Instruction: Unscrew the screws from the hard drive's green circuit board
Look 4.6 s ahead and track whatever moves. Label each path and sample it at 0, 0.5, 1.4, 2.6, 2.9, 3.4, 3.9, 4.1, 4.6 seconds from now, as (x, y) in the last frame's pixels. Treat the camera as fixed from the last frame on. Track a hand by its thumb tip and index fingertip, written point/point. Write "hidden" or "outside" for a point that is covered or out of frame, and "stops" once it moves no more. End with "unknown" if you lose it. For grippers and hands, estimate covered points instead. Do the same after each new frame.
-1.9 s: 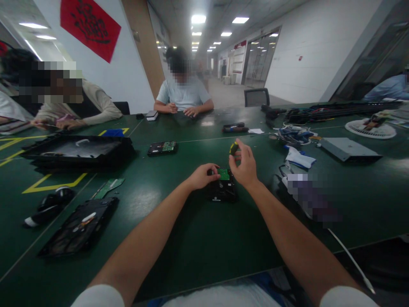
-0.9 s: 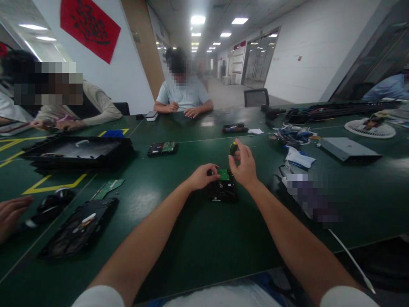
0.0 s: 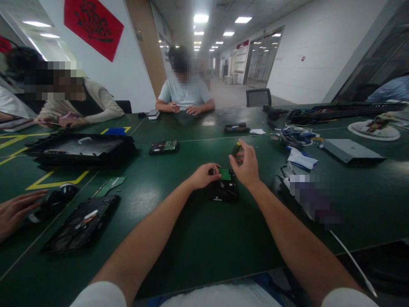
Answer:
right hand: (233, 156)/(240, 139) (234, 156)/(240, 139) (233, 156)/(240, 138) (234, 156)/(239, 139) (233, 157)/(239, 139) (231, 157)/(237, 139) (231, 158)/(237, 140) (232, 157)/(239, 139) (228, 157)/(231, 152)

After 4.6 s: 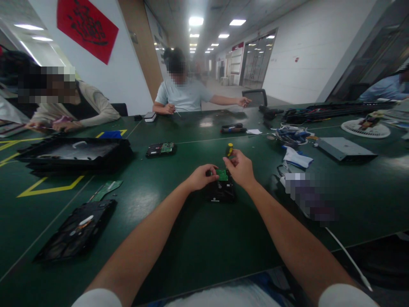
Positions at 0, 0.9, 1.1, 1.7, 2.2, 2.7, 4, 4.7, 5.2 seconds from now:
right hand: (225, 158)/(228, 152) (224, 159)/(227, 155) (225, 157)/(224, 154) (232, 150)/(228, 154) (229, 154)/(228, 154) (225, 158)/(233, 144) (227, 158)/(229, 140) stops

